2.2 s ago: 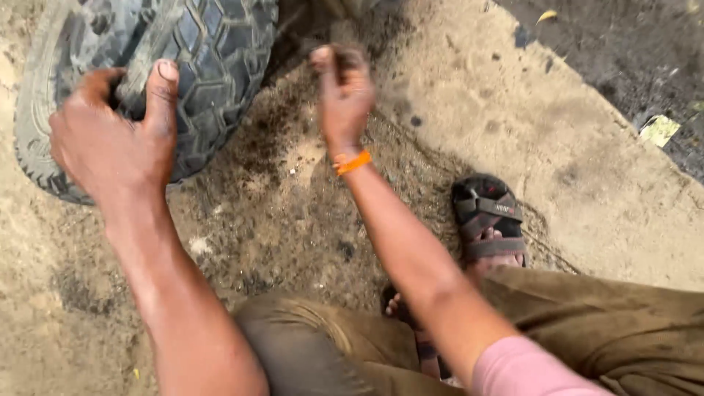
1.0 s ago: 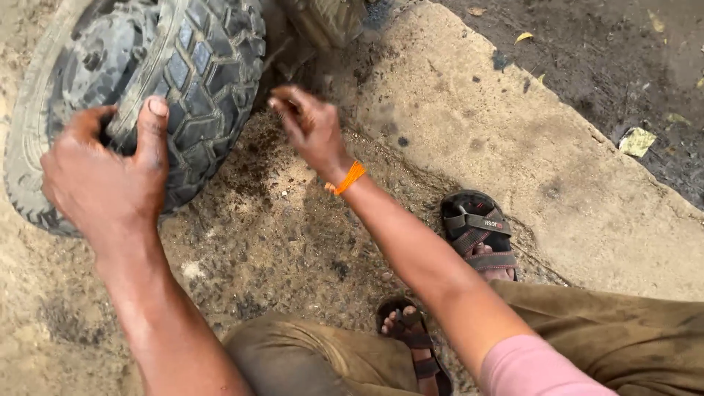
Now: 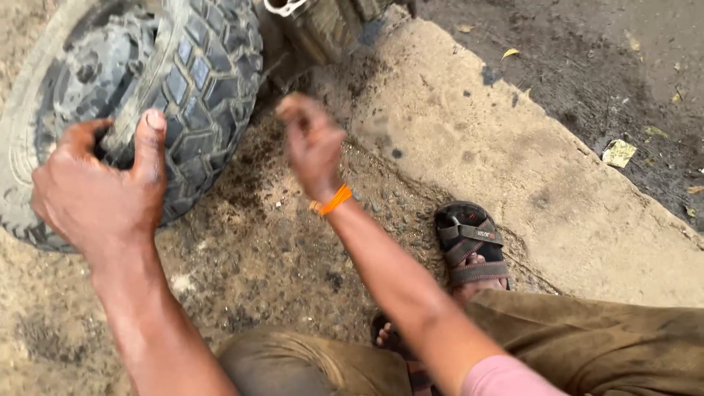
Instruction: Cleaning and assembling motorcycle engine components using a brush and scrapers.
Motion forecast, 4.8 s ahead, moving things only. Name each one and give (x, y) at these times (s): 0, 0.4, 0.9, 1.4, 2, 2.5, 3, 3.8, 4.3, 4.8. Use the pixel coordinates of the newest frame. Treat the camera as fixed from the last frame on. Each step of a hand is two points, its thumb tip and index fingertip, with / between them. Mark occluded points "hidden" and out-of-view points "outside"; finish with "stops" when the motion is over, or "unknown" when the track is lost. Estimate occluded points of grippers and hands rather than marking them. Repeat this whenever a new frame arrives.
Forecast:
small dark cleaning brush: (301, 116) (279, 127) (308, 95) (298, 101) (288, 107) (280, 95) (258, 151) (311, 97) (289, 103) (290, 113)
left hand: (165, 113)/(100, 128) (153, 142)/(105, 137) (160, 146)/(104, 138) (166, 119)/(98, 117) (165, 114)/(105, 128) (159, 119)/(102, 129) (156, 112)/(99, 126) (161, 112)/(104, 123) (160, 116)/(103, 123) (155, 114)/(103, 126)
right hand: (275, 119)/(270, 108) (269, 107)/(271, 95) (288, 99)/(285, 95) (287, 92)/(283, 106) (262, 117)/(257, 114) (269, 100)/(264, 90) (266, 139)/(269, 145) (321, 126)/(316, 110) (282, 97)/(279, 92) (274, 99)/(273, 93)

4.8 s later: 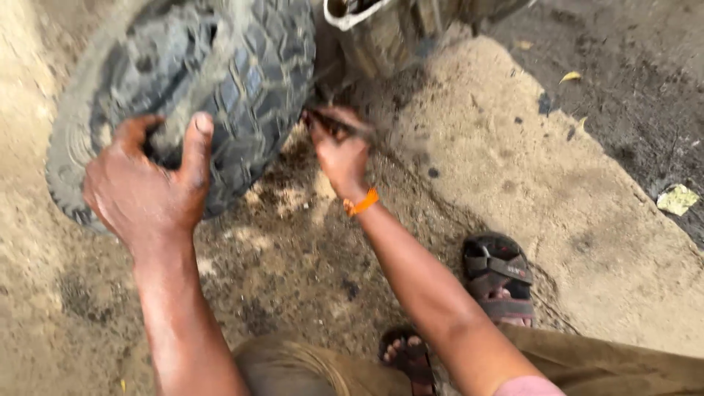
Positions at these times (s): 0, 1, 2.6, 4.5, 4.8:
small dark cleaning brush: (333, 123) (295, 149) (302, 144) (275, 156) (273, 148)
left hand: (207, 119)/(156, 122) (206, 121)/(159, 122) (174, 131)/(161, 159) (190, 149)/(154, 124) (185, 147)/(156, 128)
right hand: (320, 108)/(320, 101) (307, 138)/(306, 136) (299, 162)/(301, 156) (272, 170)/(272, 151) (278, 174)/(278, 152)

